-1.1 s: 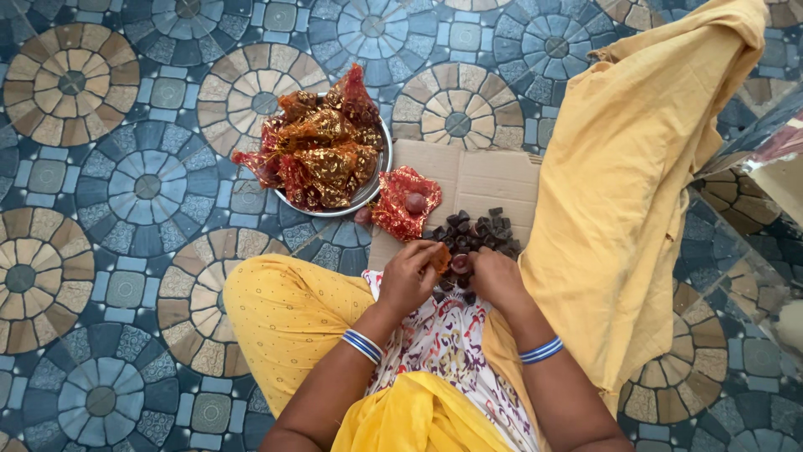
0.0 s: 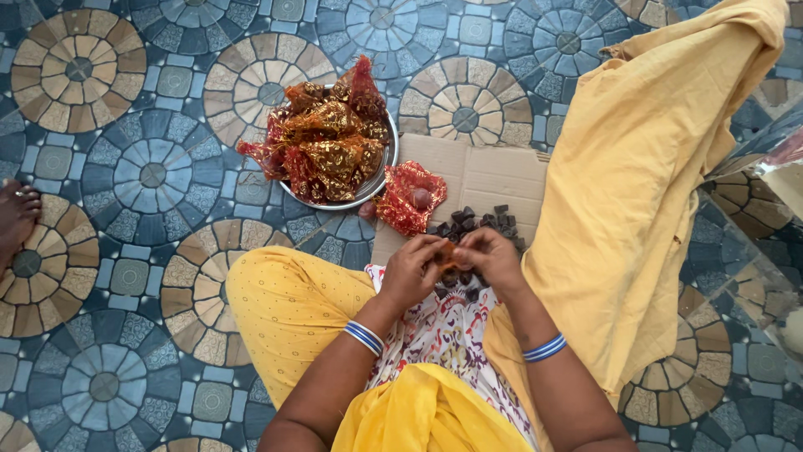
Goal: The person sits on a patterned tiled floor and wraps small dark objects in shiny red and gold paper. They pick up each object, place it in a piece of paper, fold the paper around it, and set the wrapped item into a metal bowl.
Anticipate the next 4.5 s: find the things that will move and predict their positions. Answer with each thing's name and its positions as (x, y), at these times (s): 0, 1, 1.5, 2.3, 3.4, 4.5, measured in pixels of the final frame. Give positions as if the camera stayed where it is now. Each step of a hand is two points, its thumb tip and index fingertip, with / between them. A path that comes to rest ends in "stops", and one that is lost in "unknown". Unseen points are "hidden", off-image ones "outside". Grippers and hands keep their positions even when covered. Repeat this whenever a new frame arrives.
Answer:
left hand: (437, 263)/(445, 240) (432, 260)/(438, 226) (431, 254)/(438, 226) (429, 252)/(436, 224) (435, 257)/(436, 246) (437, 255)/(437, 243)
right hand: (461, 250)/(469, 245) (451, 270)/(450, 250) (448, 271)/(456, 256) (457, 262)/(456, 255) (490, 244)/(482, 225) (457, 263)/(453, 248)

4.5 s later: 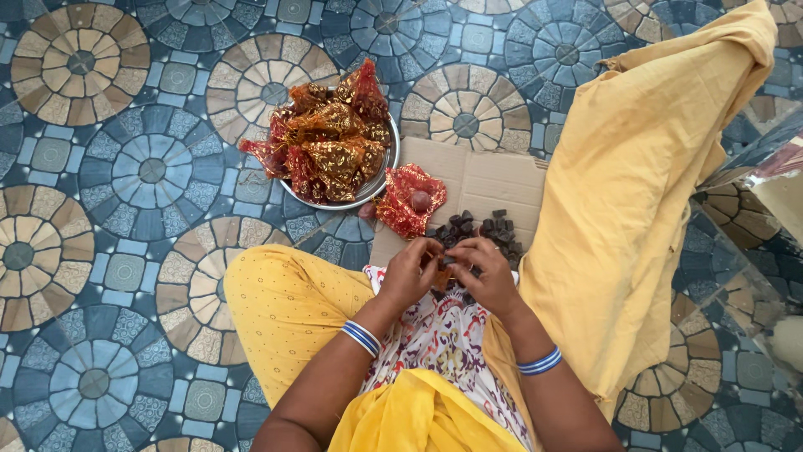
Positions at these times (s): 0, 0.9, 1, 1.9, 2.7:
right hand: (456, 268)/(453, 254) (459, 267)/(455, 260) (463, 266)/(457, 259) (466, 257)/(465, 224) (465, 254)/(466, 238)

